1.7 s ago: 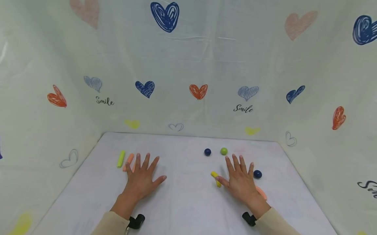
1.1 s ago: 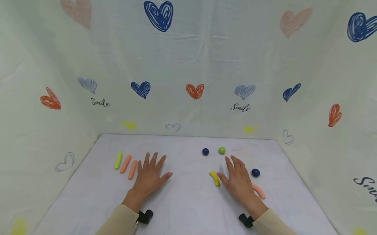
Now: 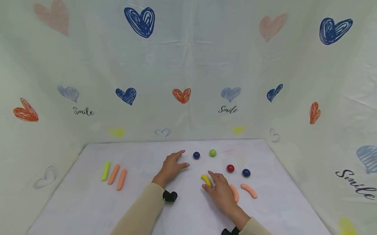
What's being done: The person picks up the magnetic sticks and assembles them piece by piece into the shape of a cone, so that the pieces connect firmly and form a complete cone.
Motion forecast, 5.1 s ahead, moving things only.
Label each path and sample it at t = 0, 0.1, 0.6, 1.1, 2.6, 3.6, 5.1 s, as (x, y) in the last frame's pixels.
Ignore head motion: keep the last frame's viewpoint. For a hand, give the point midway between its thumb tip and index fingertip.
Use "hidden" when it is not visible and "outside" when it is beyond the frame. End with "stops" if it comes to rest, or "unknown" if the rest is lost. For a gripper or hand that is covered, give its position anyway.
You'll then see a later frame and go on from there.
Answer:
yellow curved magnetic stick: (207, 180) (207, 180) (207, 180) (207, 181) (199, 183) (180, 183) (179, 185)
dark blue magnetic ball: (196, 155) (196, 155) (196, 155) (194, 156) (166, 184) stops
left hand: (185, 159) (189, 158) (196, 156) (195, 158) (168, 187) stops
right hand: (203, 180) (203, 181) (203, 182) (204, 183) (199, 186) (179, 185) (179, 190)

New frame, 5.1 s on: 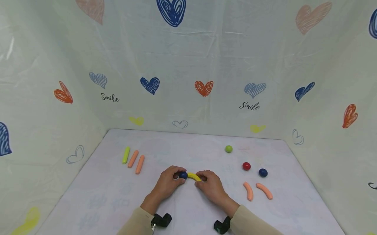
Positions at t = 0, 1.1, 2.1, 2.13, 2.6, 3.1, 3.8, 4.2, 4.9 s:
yellow curved magnetic stick: (194, 177) (194, 174) (192, 181) (191, 183) (185, 183) stops
dark blue magnetic ball: (183, 176) (184, 171) (189, 170) (189, 171) (195, 182) stops
left hand: (183, 178) (183, 173) (186, 173) (186, 174) (189, 185) (188, 188) stops
right hand: (194, 182) (194, 180) (193, 184) (193, 184) (198, 181) (192, 185) (194, 185) (209, 182) (248, 188)

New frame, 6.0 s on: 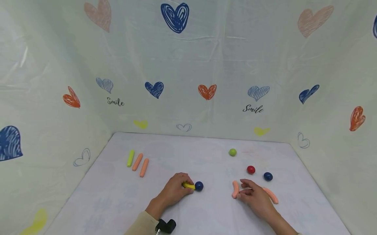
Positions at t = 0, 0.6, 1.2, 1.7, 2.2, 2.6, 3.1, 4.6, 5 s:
peach curved magnetic stick: (236, 189) (235, 188) (231, 189) (229, 186) (227, 184) (225, 184) (224, 182) (208, 179) (208, 179)
right hand: (238, 190) (232, 188) (231, 189) (232, 186) (228, 185) (222, 185) (222, 183) (205, 180) (205, 180)

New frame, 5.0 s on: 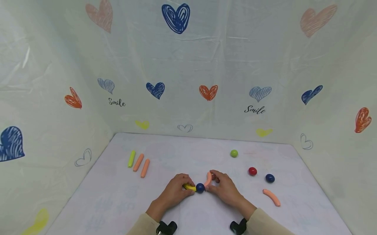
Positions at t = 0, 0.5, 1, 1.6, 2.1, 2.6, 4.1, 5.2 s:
yellow curved magnetic stick: (190, 187) (190, 188) (190, 186) (192, 187) (193, 188) (191, 183) (188, 176) (189, 175)
left hand: (193, 193) (193, 192) (193, 190) (194, 189) (192, 191) (188, 185) (195, 188) (195, 188)
right hand: (206, 181) (206, 181) (207, 183) (208, 181) (209, 182) (210, 184) (211, 189) (264, 172)

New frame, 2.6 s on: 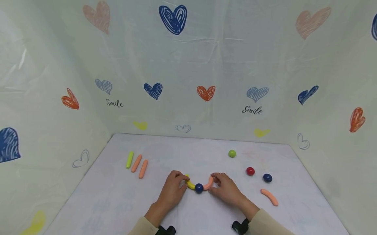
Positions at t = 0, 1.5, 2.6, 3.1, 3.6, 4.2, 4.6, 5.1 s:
yellow curved magnetic stick: (189, 183) (187, 176) stops
dark blue magnetic ball: (267, 178) (267, 178) hidden (267, 177) (268, 177) (265, 172) (241, 168) (218, 176)
left hand: (186, 185) (193, 189) stops
right hand: (208, 185) (209, 189) (262, 172) (269, 177) (268, 179) (266, 175) (241, 172) (217, 178)

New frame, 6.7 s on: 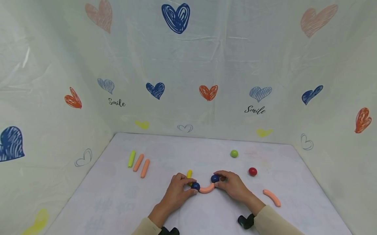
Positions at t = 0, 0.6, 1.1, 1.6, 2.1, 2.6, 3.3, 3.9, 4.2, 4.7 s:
yellow curved magnetic stick: (189, 176) (189, 176) (189, 176) (189, 175) (189, 174) (192, 171) (192, 170) stops
dark blue magnetic ball: (196, 187) (196, 187) (196, 187) (195, 187) (195, 186) (193, 182) (192, 179) stops
peach curved magnetic stick: (207, 189) (207, 190) (207, 189) (207, 190) (207, 190) (203, 190) (201, 190) stops
dark blue magnetic ball: (215, 179) (214, 178) (215, 179) (215, 179) (215, 180) (214, 184) (212, 186) (211, 186) stops
right hand: (213, 181) (213, 181) (212, 181) (212, 182) (213, 182) (212, 187) (210, 190) (208, 190) (207, 191) (218, 190)

